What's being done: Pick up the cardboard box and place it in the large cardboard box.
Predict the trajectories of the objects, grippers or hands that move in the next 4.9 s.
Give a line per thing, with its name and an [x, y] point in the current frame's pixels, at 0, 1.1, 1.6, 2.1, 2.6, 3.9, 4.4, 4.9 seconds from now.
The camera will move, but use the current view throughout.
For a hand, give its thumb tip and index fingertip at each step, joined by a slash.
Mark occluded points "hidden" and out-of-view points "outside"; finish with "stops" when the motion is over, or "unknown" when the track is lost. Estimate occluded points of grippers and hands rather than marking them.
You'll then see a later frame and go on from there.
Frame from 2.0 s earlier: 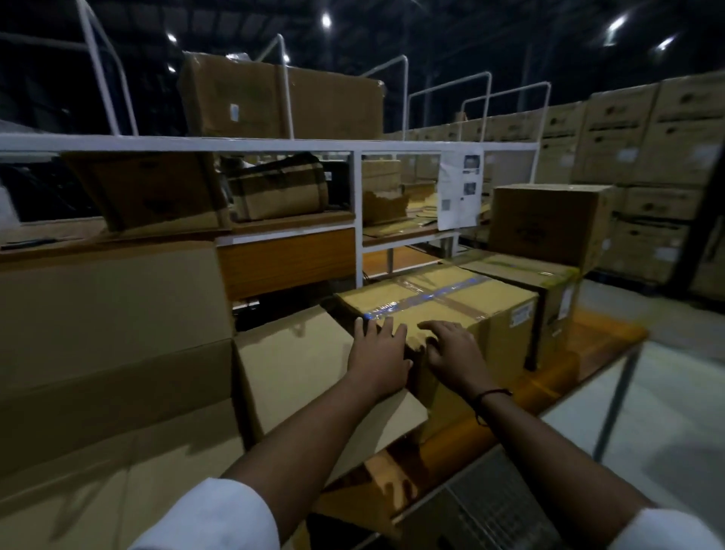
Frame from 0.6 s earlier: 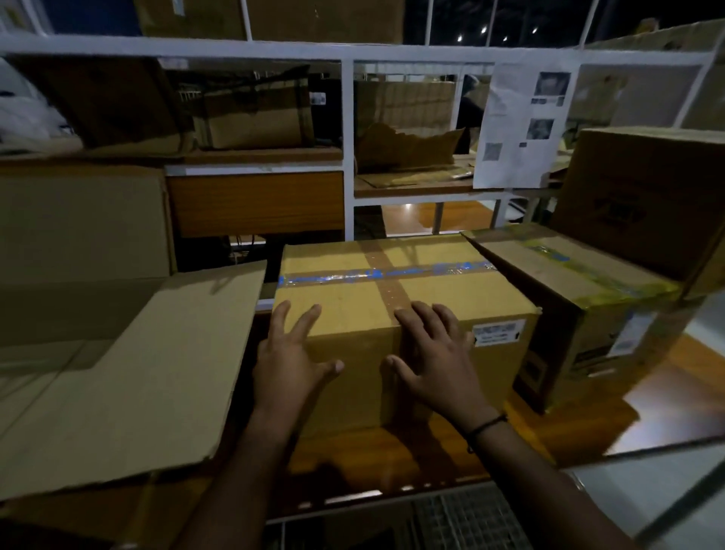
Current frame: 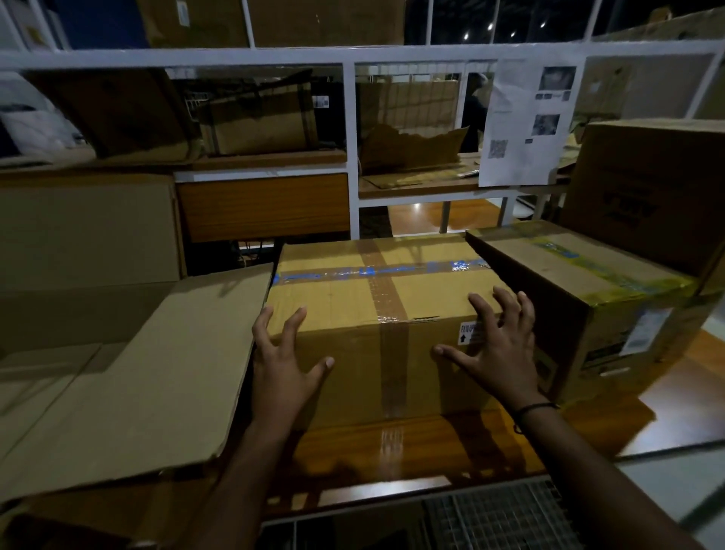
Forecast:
yellow-brown taped cardboard box: [387, 323] [398, 298] [401, 293] [399, 302] [400, 302] [394, 327] stops
left hand: [331, 358]/[301, 307] [337, 292]/[289, 252] [324, 296]/[272, 264] [325, 283]/[292, 264] [324, 275]/[289, 260] [347, 287]/[325, 269] [388, 289]/[370, 271] [390, 289]/[374, 273]
right hand: [439, 348]/[472, 300] [455, 272]/[480, 241] [468, 294]/[489, 239] [458, 277]/[477, 245] [465, 271]/[485, 256] [445, 276]/[462, 265] [419, 291]/[421, 276] [436, 298]/[444, 293]

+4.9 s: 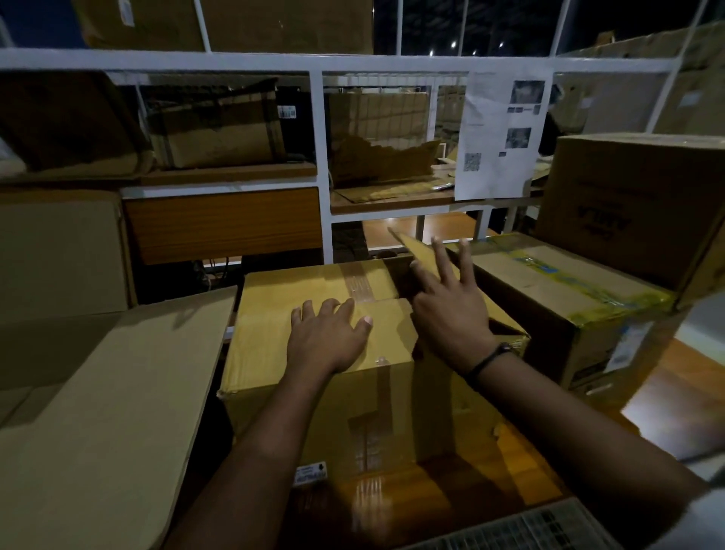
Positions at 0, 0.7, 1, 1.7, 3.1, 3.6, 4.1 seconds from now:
yellow-brown taped cardboard box: [372, 361] [372, 360] [371, 361] [372, 363] [369, 364] [376, 378] [380, 380]
left hand: [367, 315]/[349, 296] [368, 315]/[349, 296] [367, 313]/[351, 295] [369, 297]/[351, 248] [369, 423]/[357, 349] [344, 379]/[316, 309] [301, 383]/[260, 368]
right hand: [418, 323]/[425, 317] [448, 297]/[478, 290] [378, 312]/[390, 309] [373, 286]/[385, 249] [367, 427]/[379, 362] [375, 432]/[385, 366] [354, 425]/[363, 363]

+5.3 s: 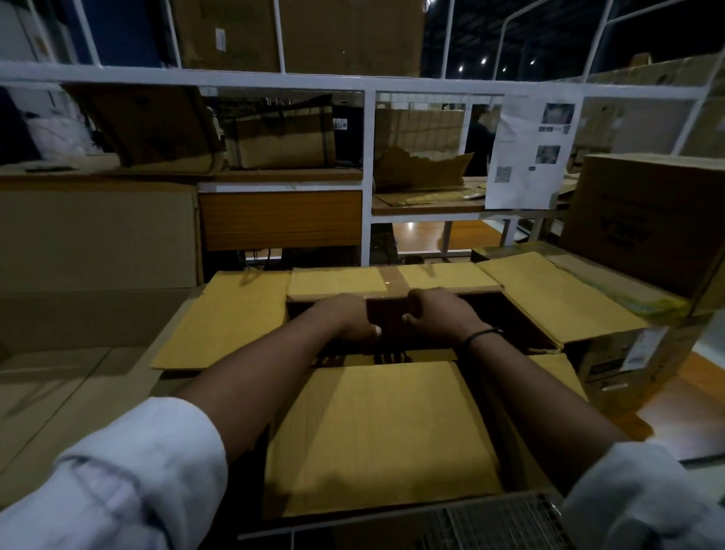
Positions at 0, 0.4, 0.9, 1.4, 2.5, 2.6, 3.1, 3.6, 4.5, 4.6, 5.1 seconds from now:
yellow-brown taped cardboard box: [413, 363] [397, 359] [396, 352] [396, 361] [399, 364] [400, 362] [399, 369] [411, 359] [402, 334] stops
left hand: [376, 329]/[366, 318] [368, 282]/[360, 251] [361, 287]/[352, 252] [367, 290]/[354, 254] [368, 295]/[356, 253] [368, 295]/[356, 254] [367, 315]/[357, 303] [390, 335]/[380, 353] [384, 304]/[375, 331] [383, 316]/[374, 331] [392, 363]/[376, 318]
right hand: [405, 316]/[406, 303] [393, 275]/[396, 241] [382, 289]/[384, 256] [384, 294]/[387, 254] [382, 295]/[390, 253] [385, 297]/[389, 254] [379, 291]/[379, 277] [390, 323]/[389, 315] [399, 304]/[403, 318] [401, 320]/[403, 320] [388, 405]/[417, 339]

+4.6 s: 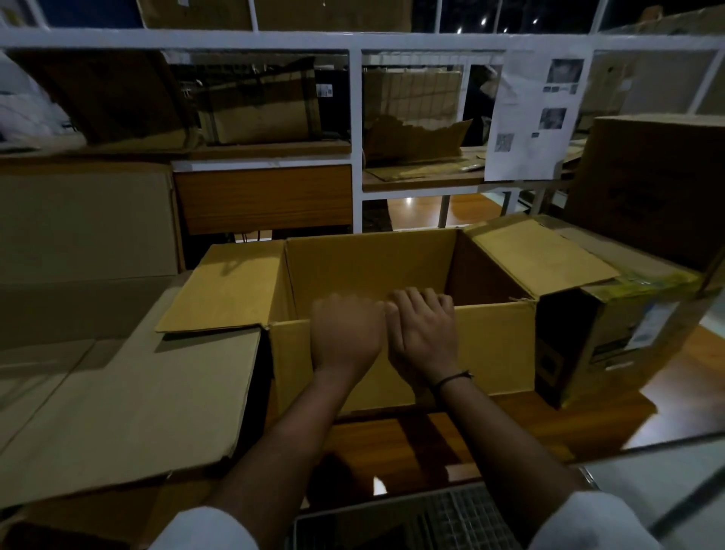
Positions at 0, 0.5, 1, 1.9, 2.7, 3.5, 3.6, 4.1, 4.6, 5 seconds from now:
yellow-brown taped cardboard box: [394, 320] [395, 325] [392, 329] [399, 331] [391, 321] [394, 321] [394, 320] [394, 317] [398, 310] [413, 260]
left hand: [374, 302]/[365, 318] [384, 351]/[365, 304] [387, 349]/[369, 300] [360, 255]/[351, 258] [360, 341]/[337, 294] [353, 364]/[331, 314] [352, 367]/[330, 316] [350, 358]/[324, 300] [350, 354]/[318, 300] [360, 296]/[326, 235]
right hand: [393, 305]/[395, 305] [381, 396]/[410, 325] [385, 425]/[404, 332] [394, 287]/[432, 284] [393, 305]/[399, 290] [412, 324]/[425, 298] [422, 328]/[442, 298] [451, 336]/[485, 290] [453, 329]/[485, 287] [482, 273]/[521, 225]

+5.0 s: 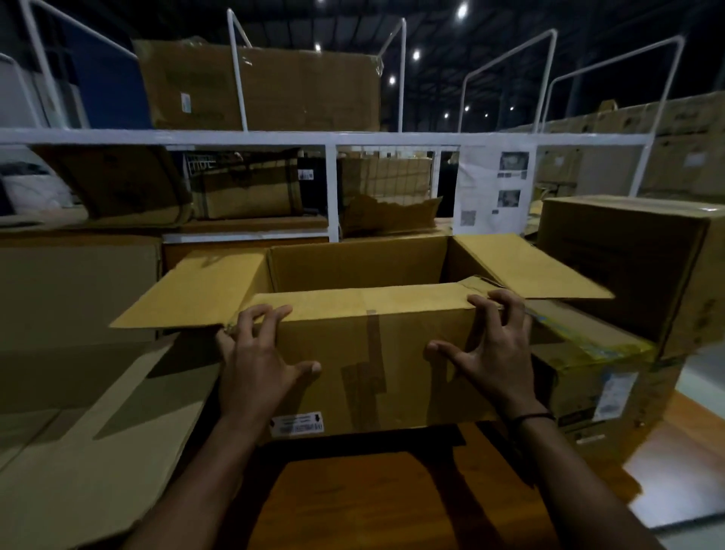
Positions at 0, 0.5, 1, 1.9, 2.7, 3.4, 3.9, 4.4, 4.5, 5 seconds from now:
yellow-brown taped cardboard box: [369, 331] [377, 271] [297, 285] outside outside outside outside outside outside outside
left hand: [318, 366]/[287, 308] [315, 288]/[282, 214] [218, 310]/[180, 224] outside outside outside outside outside outside outside
right hand: [433, 344]/[469, 299] [446, 270]/[491, 223] [369, 287]/[422, 236] outside/[21, 282] outside outside outside outside outside outside

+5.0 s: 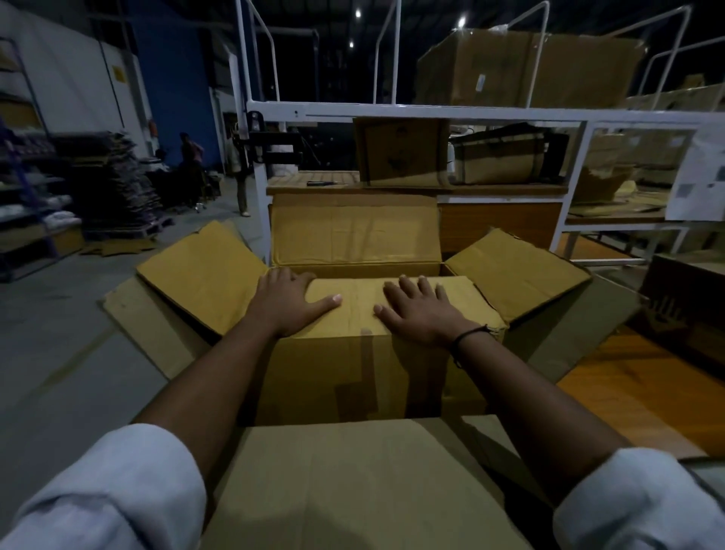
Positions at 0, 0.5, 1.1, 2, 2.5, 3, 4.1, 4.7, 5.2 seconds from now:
yellow-brown taped cardboard box: [365, 340] [363, 342] [357, 350] [358, 356] [356, 355] [355, 354] [362, 341] [367, 345] [371, 353]
left hand: [340, 295]/[311, 279] [333, 227]/[297, 244] [357, 386]/[330, 327] [365, 352]/[318, 371] [314, 321]/[284, 341] [322, 319]/[293, 342] [359, 289]/[341, 251] [303, 284]/[295, 275] [243, 297]/[245, 285]
right hand: [376, 307]/[385, 280] [385, 249]/[399, 240] [373, 350]/[387, 346] [376, 334]/[403, 368] [428, 305]/[456, 315] [421, 308]/[458, 305] [363, 293]/[374, 263] [315, 291]/[319, 265] [258, 325]/[245, 288]

